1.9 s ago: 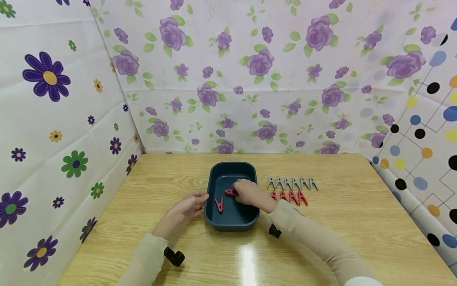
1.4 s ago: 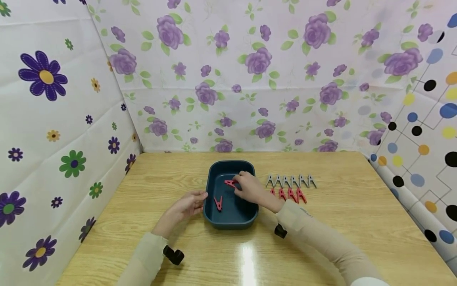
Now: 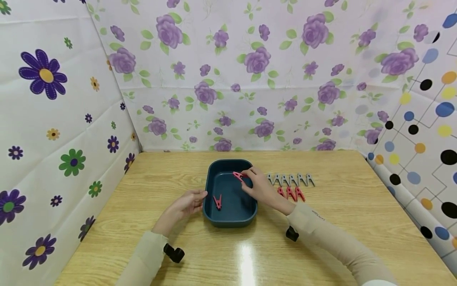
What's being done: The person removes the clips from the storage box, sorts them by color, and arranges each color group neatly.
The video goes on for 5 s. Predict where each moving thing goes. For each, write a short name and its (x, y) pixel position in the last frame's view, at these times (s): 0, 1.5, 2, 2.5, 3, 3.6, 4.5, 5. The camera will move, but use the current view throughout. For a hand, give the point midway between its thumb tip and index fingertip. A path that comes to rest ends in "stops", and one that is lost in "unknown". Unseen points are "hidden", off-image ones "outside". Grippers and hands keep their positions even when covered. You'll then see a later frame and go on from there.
red clothes clip: (239, 176) (275, 181) (294, 181) (301, 182) (304, 187) (304, 190) hidden hidden
right hand: (238, 178) (273, 184) (290, 186) (298, 188) (301, 192) (303, 189) (293, 182) (285, 180)

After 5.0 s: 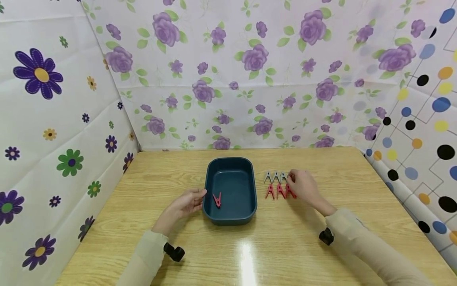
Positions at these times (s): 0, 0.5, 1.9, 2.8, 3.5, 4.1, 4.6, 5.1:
red clothes clip: (218, 200) (218, 200) (218, 200) (217, 201) (221, 195) (230, 184) (238, 184) (241, 182)
right hand: (284, 177) (276, 175) (236, 190) (219, 199) (223, 194) (231, 184) (240, 186) (242, 185)

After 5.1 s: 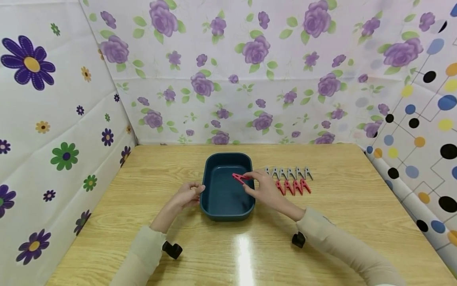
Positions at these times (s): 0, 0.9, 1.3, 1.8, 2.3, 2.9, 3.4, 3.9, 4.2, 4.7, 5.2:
red clothes clip: (239, 178) (243, 177) (248, 174) (258, 173) (261, 171) (272, 171) (279, 173) (286, 174) (290, 175) (291, 176) (297, 179)
right hand: (240, 181) (244, 179) (249, 176) (258, 174) (262, 172) (271, 173) (277, 176) (284, 178) (287, 180) (288, 180) (293, 182)

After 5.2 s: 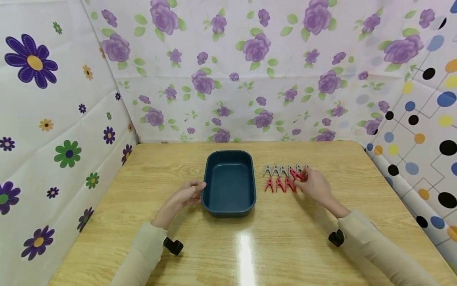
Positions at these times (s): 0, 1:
red clothes clip: (297, 176) (315, 183)
right hand: (294, 179) (312, 188)

